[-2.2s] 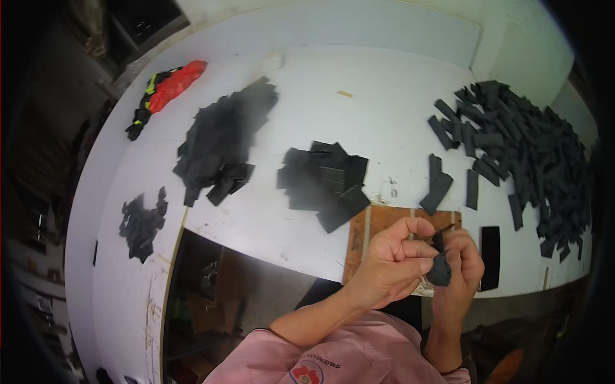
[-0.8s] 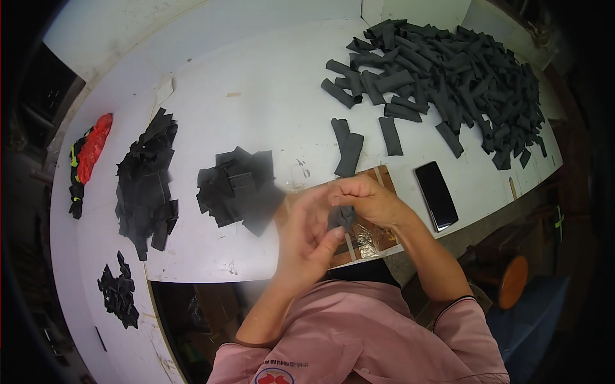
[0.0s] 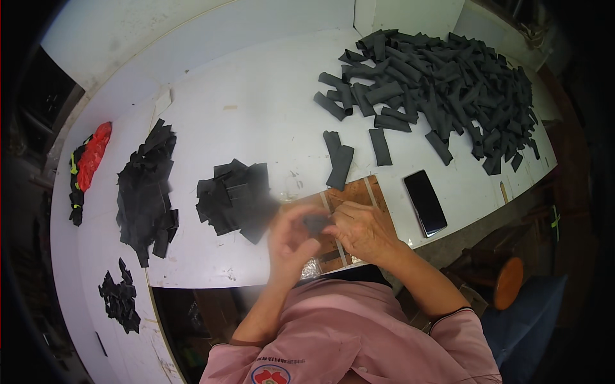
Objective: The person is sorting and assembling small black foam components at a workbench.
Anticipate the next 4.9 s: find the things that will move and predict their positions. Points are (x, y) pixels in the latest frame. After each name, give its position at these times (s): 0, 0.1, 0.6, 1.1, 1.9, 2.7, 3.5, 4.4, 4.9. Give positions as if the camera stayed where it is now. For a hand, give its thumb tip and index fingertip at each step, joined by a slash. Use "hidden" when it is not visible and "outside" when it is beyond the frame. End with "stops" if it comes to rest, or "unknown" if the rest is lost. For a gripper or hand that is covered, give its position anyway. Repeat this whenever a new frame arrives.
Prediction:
dark grey fabric sleeve: (318, 224) (319, 221) (332, 219) (336, 228) (315, 228) (345, 238) (413, 96) (376, 107) (376, 107)
dark grey fabric sleeve: hidden hidden hidden hidden hidden hidden hidden (295, 254) (312, 260)
left hand: (317, 232)/(315, 221) (327, 228)/(325, 210) (338, 228)/(333, 215) (329, 230)/(335, 215) (294, 220)/(302, 210) (327, 232)/(331, 214) (218, 169)/(207, 163) (270, 233)/(270, 230) (285, 257)/(290, 253)
right hand: (326, 233)/(338, 226) (326, 228)/(335, 221) (332, 230)/(335, 226) (333, 232)/(327, 222) (323, 235)/(336, 231) (343, 237)/(334, 229) (381, 116)/(364, 130) (301, 258)/(295, 248) (333, 264)/(323, 250)

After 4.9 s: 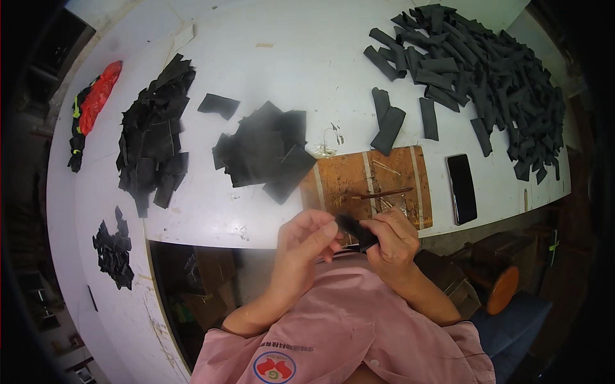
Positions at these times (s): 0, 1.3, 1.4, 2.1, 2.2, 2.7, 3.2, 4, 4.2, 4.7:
dark grey fabric sleeve: (356, 232) (363, 198) (360, 202) (388, 231) (390, 231) (376, 199) (354, 185) (369, 197) (370, 195) hidden
left hand: (328, 225)/(333, 221) (350, 218)/(349, 197) (352, 219)/(352, 197) (385, 224)/(381, 207) (387, 220)/(385, 202) (359, 182)/(370, 168) (347, 190)/(346, 184) (374, 193)/(380, 184) (365, 190)/(369, 189) (215, 110)/(203, 117)
right hand: (373, 238)/(369, 221) (374, 220)/(374, 225) (376, 218)/(376, 224) (401, 218)/(409, 220) (404, 219)/(411, 221) (385, 181)/(385, 195) (376, 205)/(391, 189) (377, 207)/(388, 201) (373, 207)/(387, 203) (428, 176)/(414, 190)

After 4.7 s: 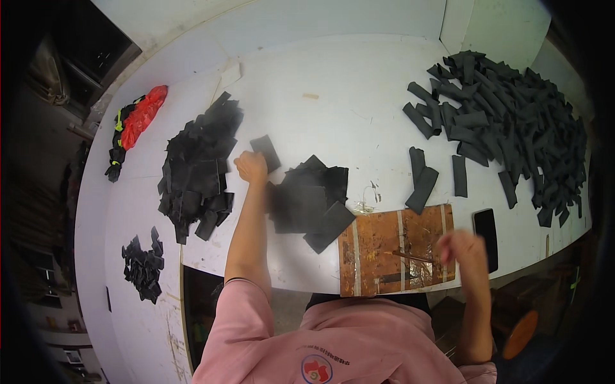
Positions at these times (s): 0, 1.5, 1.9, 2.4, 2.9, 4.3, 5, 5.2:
dark grey fabric sleeve: (265, 154) (383, 265) (378, 245) (393, 265) (399, 287) (413, 251) (411, 251) (421, 252)
left hand: (263, 152)/(251, 156) (376, 274)/(378, 272) (377, 264)/(374, 259) (376, 271)/(378, 256) (395, 288)/(400, 268) (407, 262)/(405, 248) (427, 260)/(422, 250) (429, 260)/(425, 253)
right hand: (454, 235)/(440, 246) (379, 290)/(393, 276) (395, 268)/(394, 262) (392, 275)/(392, 276) (409, 280)/(413, 278) (416, 234)/(416, 236) (410, 256)/(413, 249) (411, 257)/(413, 252)

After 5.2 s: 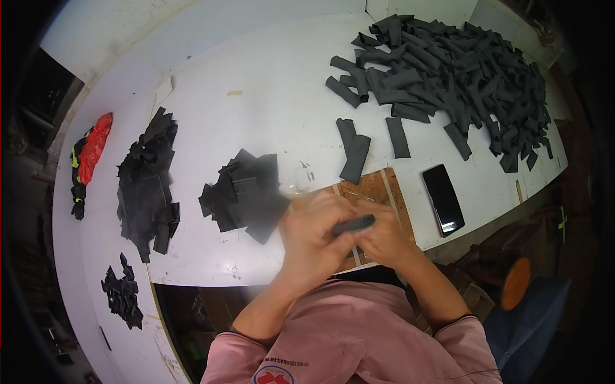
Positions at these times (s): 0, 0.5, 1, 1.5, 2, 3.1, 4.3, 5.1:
dark grey fabric sleeve: (353, 225) (350, 224) (322, 229) (449, 60) hidden hidden hidden hidden
dark grey fabric sleeve: hidden hidden hidden hidden (238, 145) (333, 253) (337, 233) (342, 246)
left hand: (361, 231)/(354, 225) (351, 236)/(354, 214) (299, 229)/(308, 223) (228, 158)/(216, 151) (227, 153)/(225, 150) (322, 253)/(320, 253) (333, 239)/(330, 228) (335, 253)/(337, 244)
right hand: (348, 233)/(349, 226) (346, 232)/(344, 223) (335, 241)/(352, 235) (423, 107)/(391, 132) (324, 275)/(331, 264) (345, 259)/(342, 249) (350, 237)/(352, 241) (348, 249)/(354, 246)

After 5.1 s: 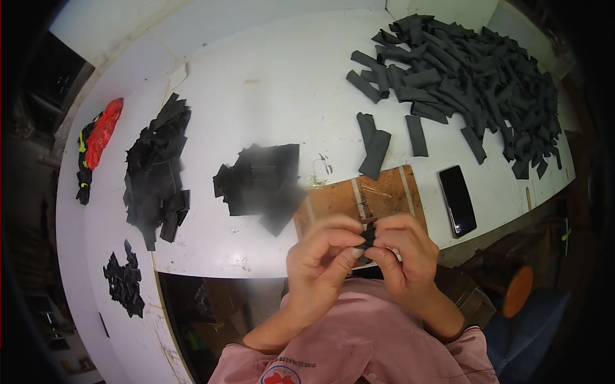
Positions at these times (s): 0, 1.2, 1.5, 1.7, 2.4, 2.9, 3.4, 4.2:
dark grey fabric sleeve: (366, 241) (349, 221) (359, 219) (375, 221) (360, 222) (346, 218) (345, 215) (371, 252)
left hand: (358, 249)/(361, 239) (350, 228)/(349, 216) (363, 223)/(360, 207) (386, 230)/(384, 217) (344, 224)/(351, 212) (328, 210)/(337, 207) (331, 203)/(332, 200) (357, 271)/(358, 245)
right hand: (372, 245)/(379, 242) (361, 227)/(373, 208) (359, 231)/(371, 221) (364, 227)/(370, 220) (357, 234)/(370, 221) (353, 234)/(369, 225) (350, 229)/(366, 224) (384, 248)/(389, 232)

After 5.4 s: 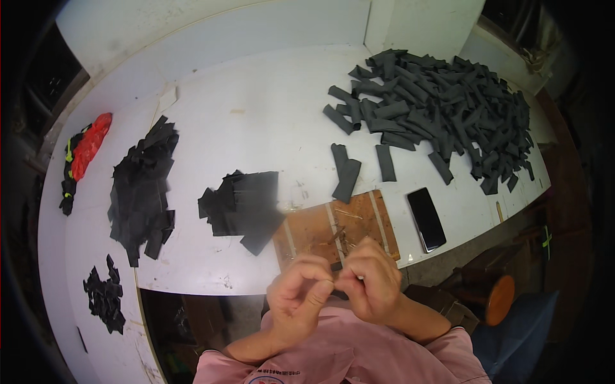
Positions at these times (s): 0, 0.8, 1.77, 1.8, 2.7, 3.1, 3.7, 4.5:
dark grey fabric sleeve: (262, 187) (262, 181) (270, 268) (272, 265) (250, 251) (273, 235) (283, 292) (338, 239)
left hand: (328, 281)/(327, 280) (250, 175)/(247, 177) (271, 252)/(267, 251) (272, 252)/(269, 250) (288, 268)/(285, 264) (288, 263)/(282, 248) (304, 296)/(314, 258) (318, 233)/(333, 221)
right hand: (338, 276)/(350, 274) (326, 280)/(330, 277) (281, 269)/(287, 266) (282, 269)/(288, 265) (297, 270)/(296, 261) (304, 261)/(304, 257) (315, 267)/(320, 269) (348, 228)/(348, 239)

